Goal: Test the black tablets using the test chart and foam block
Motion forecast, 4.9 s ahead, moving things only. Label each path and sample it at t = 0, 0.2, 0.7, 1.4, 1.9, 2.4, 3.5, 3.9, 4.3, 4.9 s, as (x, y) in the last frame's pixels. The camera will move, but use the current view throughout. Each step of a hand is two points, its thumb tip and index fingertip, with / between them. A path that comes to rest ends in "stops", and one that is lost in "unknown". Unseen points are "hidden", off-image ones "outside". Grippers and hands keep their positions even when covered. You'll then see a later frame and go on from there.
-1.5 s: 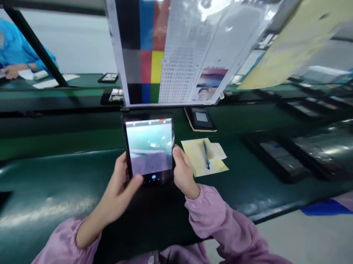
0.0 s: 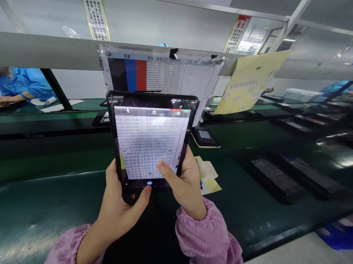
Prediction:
black tablet: (151, 143) (151, 143) (152, 143) (152, 143) (146, 159) (138, 190) (126, 227) (127, 220) stops
white foam block: (208, 170) (208, 170) (208, 170) (208, 170) (208, 170) (208, 170) (174, 172) (157, 173) (146, 170) (137, 174)
left hand: (146, 182)/(126, 151) (146, 181)/(126, 151) (146, 181)/(126, 152) (148, 184)/(125, 154) (125, 197)/(124, 167) (121, 226)/(119, 196) (99, 246)/(102, 234) (107, 242)/(107, 226) (110, 244)/(107, 222) (113, 248)/(107, 219)
right hand: (159, 159)/(164, 145) (159, 158)/(165, 145) (159, 158)/(163, 145) (158, 159)/(162, 144) (155, 164)/(155, 150) (144, 188)/(143, 179) unknown

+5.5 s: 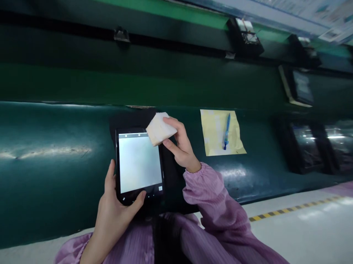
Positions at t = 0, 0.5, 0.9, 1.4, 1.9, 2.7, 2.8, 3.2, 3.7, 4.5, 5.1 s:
black tablet: (140, 166) (139, 165) (140, 165) (140, 164) (140, 165) (140, 165) (140, 165) (142, 166) (148, 153) hidden hidden
white foam block: (160, 128) (160, 128) (193, 126) (196, 129) stops
left hand: (143, 187)/(109, 161) (142, 194)/(112, 160) (139, 197)/(112, 161) (138, 195)/(113, 161) (139, 194)/(114, 160) (140, 191)/(112, 161) (140, 191)/(113, 160) (120, 194)/(113, 171) unknown
right hand: (164, 139)/(160, 119) (164, 139)/(160, 119) (193, 133)/(185, 116) (166, 143)/(149, 135) (167, 141)/(152, 128) (159, 145)/(143, 132) (147, 149)/(132, 138) (166, 141)/(158, 128) (179, 141)/(173, 129) (175, 137)/(170, 126) (167, 142)/(161, 131)

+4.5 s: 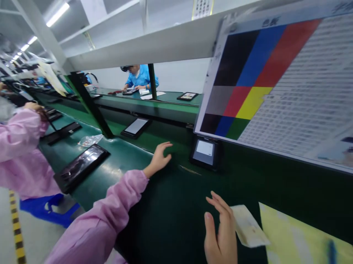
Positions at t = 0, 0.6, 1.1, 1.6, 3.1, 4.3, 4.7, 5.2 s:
black tablet: (83, 166) (86, 162) (83, 163) (88, 169) (168, 204) stops
left hand: (172, 151)/(170, 144) (102, 156)/(101, 152) (102, 157)/(100, 153) (90, 155)/(88, 154) (158, 172)/(163, 170) stops
right hand: (207, 211)/(205, 199) (198, 210)/(196, 199) (197, 207)/(195, 197) (194, 206)/(193, 197) (167, 225)/(184, 194) (161, 236)/(180, 195) (162, 240)/(181, 194) (167, 240)/(180, 194)

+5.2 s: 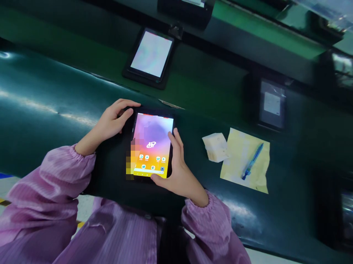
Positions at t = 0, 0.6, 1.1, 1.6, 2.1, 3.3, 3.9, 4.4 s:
right hand: (152, 174)/(166, 132) (160, 156)/(172, 130) (154, 176)/(166, 133) (152, 177)/(165, 133) (158, 175)/(167, 132) (150, 167)/(169, 131) (173, 143)/(177, 128) (148, 175)/(165, 132)

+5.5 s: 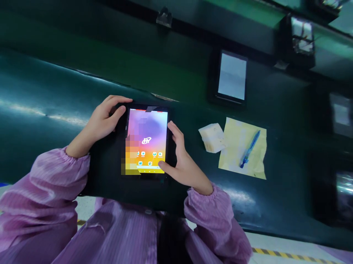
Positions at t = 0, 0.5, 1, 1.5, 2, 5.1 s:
black tablet: (232, 77) (232, 77) (232, 77) (232, 77) (232, 77) (316, 83)
left hand: (124, 108)/(131, 101) (124, 108)/(131, 102) (125, 107)/(132, 101) (125, 107)/(132, 101) (125, 108)/(132, 102) (178, 180)/(181, 172)
right hand: (156, 162)/(165, 125) (160, 160)/(167, 124) (141, 171)/(160, 125) (140, 169)/(159, 126) (143, 174)/(159, 126) (310, 103)/(313, 104)

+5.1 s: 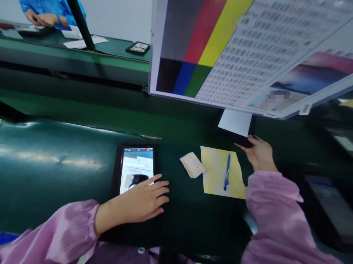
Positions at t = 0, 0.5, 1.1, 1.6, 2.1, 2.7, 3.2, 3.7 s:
white foam block: (192, 165) (192, 165) (190, 156) (121, 139) (111, 136) (112, 133) (110, 134) (109, 135)
black tablet: (136, 176) (101, 183) (96, 181) (96, 179) stops
black tablet: (236, 122) (171, 177) (157, 179) stops
left hand: (163, 207)/(167, 199) (127, 179)/(128, 181) (92, 199)/(65, 175) (94, 199)/(69, 173) (95, 200)/(71, 172) (95, 201)/(73, 172) (97, 200)/(73, 172) (93, 202)/(73, 172)
right hand: (244, 133)/(245, 133) (195, 192)/(192, 182) (180, 157)/(187, 143) (115, 147)/(108, 135) (108, 143)/(97, 132) stops

